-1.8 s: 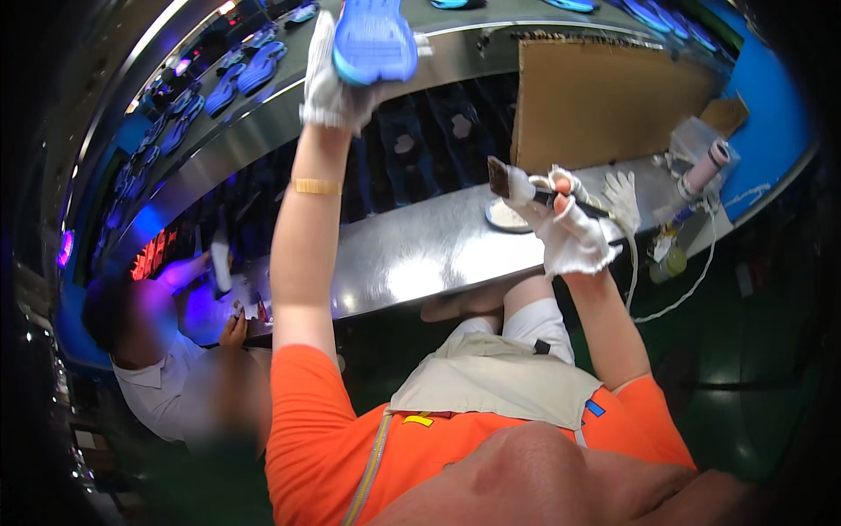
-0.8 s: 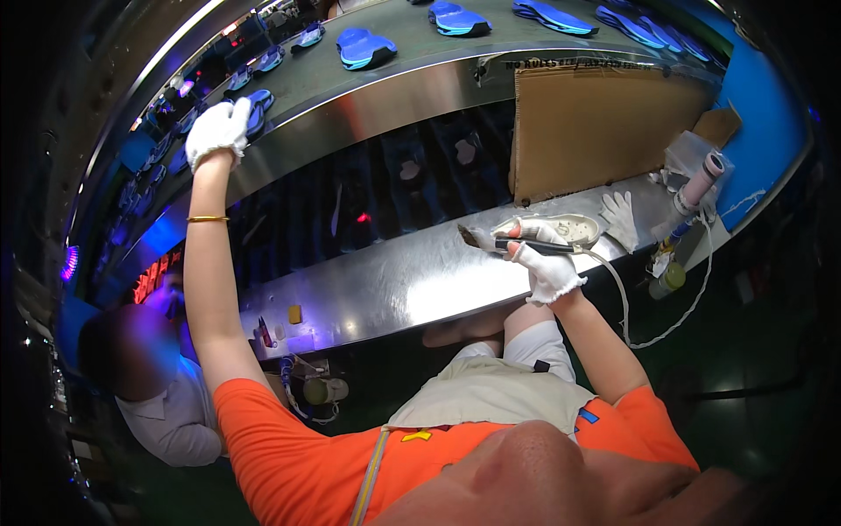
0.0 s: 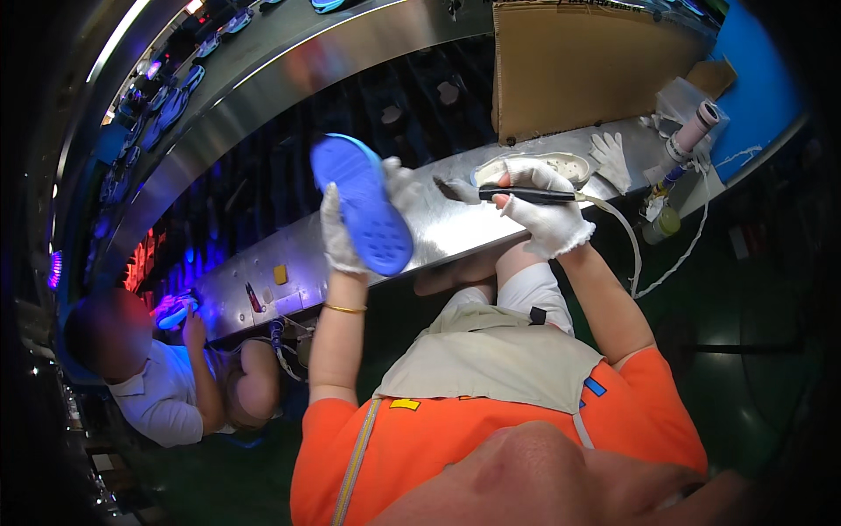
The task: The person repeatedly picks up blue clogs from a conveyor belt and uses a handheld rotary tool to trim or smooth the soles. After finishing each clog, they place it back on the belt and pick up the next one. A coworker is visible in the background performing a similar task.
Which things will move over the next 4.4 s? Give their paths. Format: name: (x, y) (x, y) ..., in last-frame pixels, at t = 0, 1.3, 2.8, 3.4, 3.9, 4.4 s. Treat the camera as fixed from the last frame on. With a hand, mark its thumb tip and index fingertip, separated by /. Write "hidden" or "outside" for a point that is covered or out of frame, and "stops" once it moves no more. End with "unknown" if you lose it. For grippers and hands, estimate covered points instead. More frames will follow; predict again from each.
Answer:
blue shoe sole: (361, 204) (448, 255) (426, 177) (423, 187) (371, 152) (449, 221)
black brush tool with hose: (510, 195) (495, 259) (486, 225) (481, 221) (485, 198) (488, 193)
left hand: (329, 186)/(382, 163) (397, 215)/(449, 209) (382, 168)/(443, 166) (414, 145)/(440, 166) (318, 149)/(377, 132) (413, 205)/(448, 191)
right hand: (497, 202)/(499, 185) (482, 269)/(482, 258) (474, 244)/(469, 235) (473, 235)/(467, 227) (479, 214)/(475, 198) (470, 202)/(472, 189)

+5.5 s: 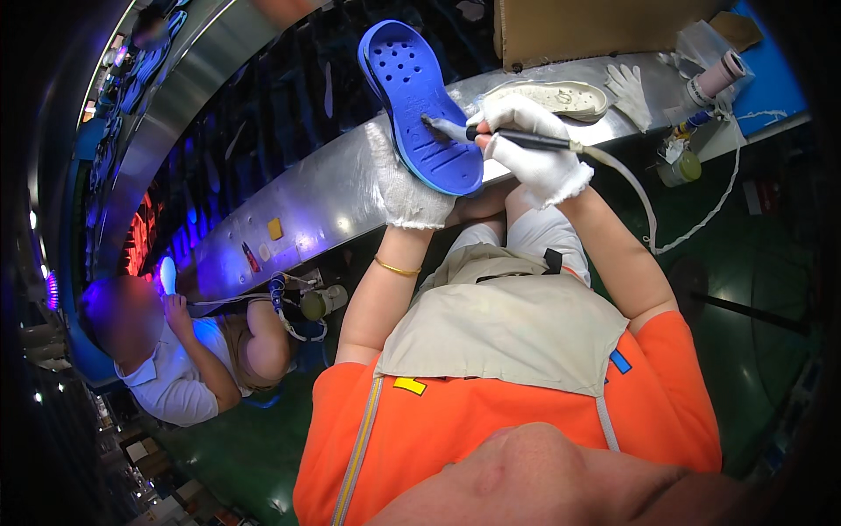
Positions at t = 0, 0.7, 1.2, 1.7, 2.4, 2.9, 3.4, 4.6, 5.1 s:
blue shoe sole: (419, 109) (409, 95) (417, 89) (456, 112) (451, 106) (429, 107) (436, 119) (379, 78) outside
black brush tool with hose: (499, 135) (492, 156) (494, 175) (482, 153) (485, 153) (479, 168) (498, 123) (529, 132) (536, 116)
left hand: (361, 129)/(422, 96) (354, 109)/(416, 81) (362, 88)/(429, 75) (414, 80)/(453, 96) (400, 80)/(452, 93) (383, 115)/(430, 103) (400, 125)/(438, 104) (316, 78)/(392, 58) outside
right hand: (486, 149)/(481, 137) (477, 171)/(474, 161) (479, 187)/(477, 174) (479, 174)/(466, 165) (475, 169)/(468, 161) (464, 184)/(459, 171) (475, 131)/(472, 122) (524, 145)/(522, 138) (521, 128)/(523, 118)

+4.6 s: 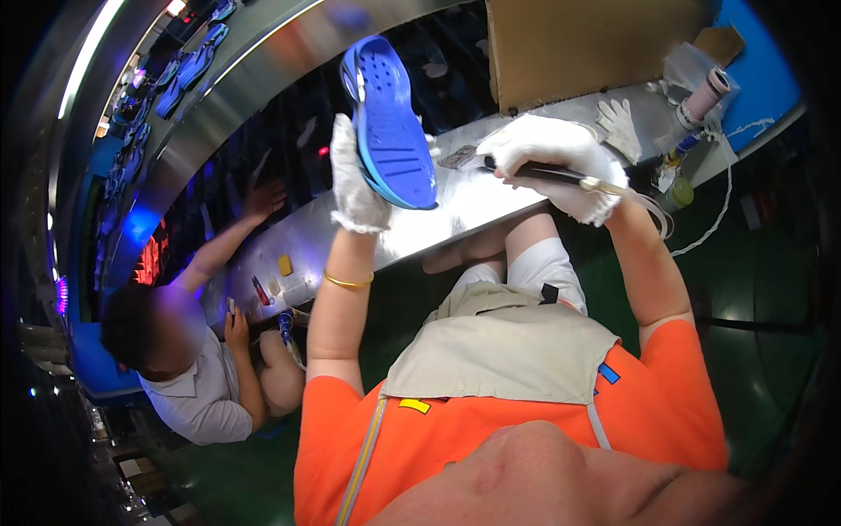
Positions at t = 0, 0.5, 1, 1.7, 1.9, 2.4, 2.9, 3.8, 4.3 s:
blue shoe sole: (390, 124) outside outside outside outside outside hidden hidden hidden
blue shoe sole: hidden (194, 63) (181, 67) (193, 84) (180, 76) (293, 179) (448, 218) (449, 232) (433, 192)
black brush tool with hose: (519, 170) (525, 155) (506, 160) (507, 164) (499, 165) (501, 153) (475, 167) (493, 238) (498, 214)
left hand: (334, 120)/(401, 105) outside (201, 68)/(183, 83) (192, 56)/(193, 77) (198, 63)/(174, 77) (292, 156)/(324, 140) (381, 201)/(440, 165) (391, 193)/(444, 184) (378, 198)/(450, 170)
right hand: (516, 181)/(513, 175) (513, 167)/(514, 157) (501, 178)/(497, 164) (497, 179)/(496, 164) (494, 178)/(496, 166) (496, 159)/(494, 135) (463, 177)/(460, 159) (479, 248)/(476, 236) (485, 223)/(483, 215)

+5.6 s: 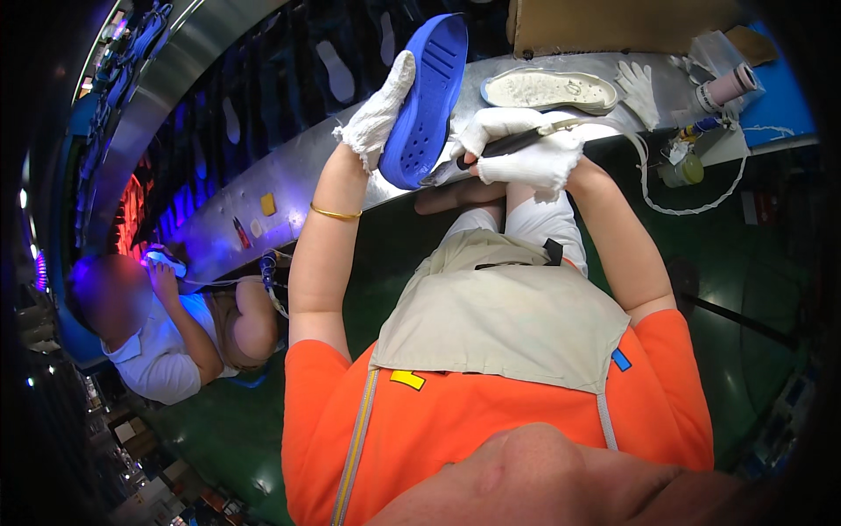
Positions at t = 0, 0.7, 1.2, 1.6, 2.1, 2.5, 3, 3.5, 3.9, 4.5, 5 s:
blue shoe sole: (424, 103) (382, 79) (435, 137) (443, 132) (411, 115) (422, 90) (413, 75) (428, 71) (418, 61) (422, 59) (459, 80)
black brush tool with hose: (489, 150) (496, 122) (504, 111) (494, 131) (487, 164) (493, 147) (492, 142) (494, 158) (486, 149) (492, 165) (482, 139)
left hand: (403, 57)/(444, 83) (332, 49)/(394, 47) (392, 122)/(432, 104) (390, 111)/(446, 88) (355, 102)/(410, 79) (368, 108)/(421, 83) (354, 94)/(420, 64) (362, 72)/(436, 57) (357, 63)/(431, 48) (361, 54)/(436, 43) (412, 46)/(454, 65)
right hand: (480, 171)/(471, 159) (489, 140)/(481, 125) (485, 118)/(488, 102) (478, 144)/(476, 126) (471, 169)/(465, 151) (483, 152)/(481, 143) (478, 152)/(477, 142) (482, 174)/(480, 164) (470, 160)/(472, 150) (482, 172)/(478, 160) (479, 156)/(469, 145)

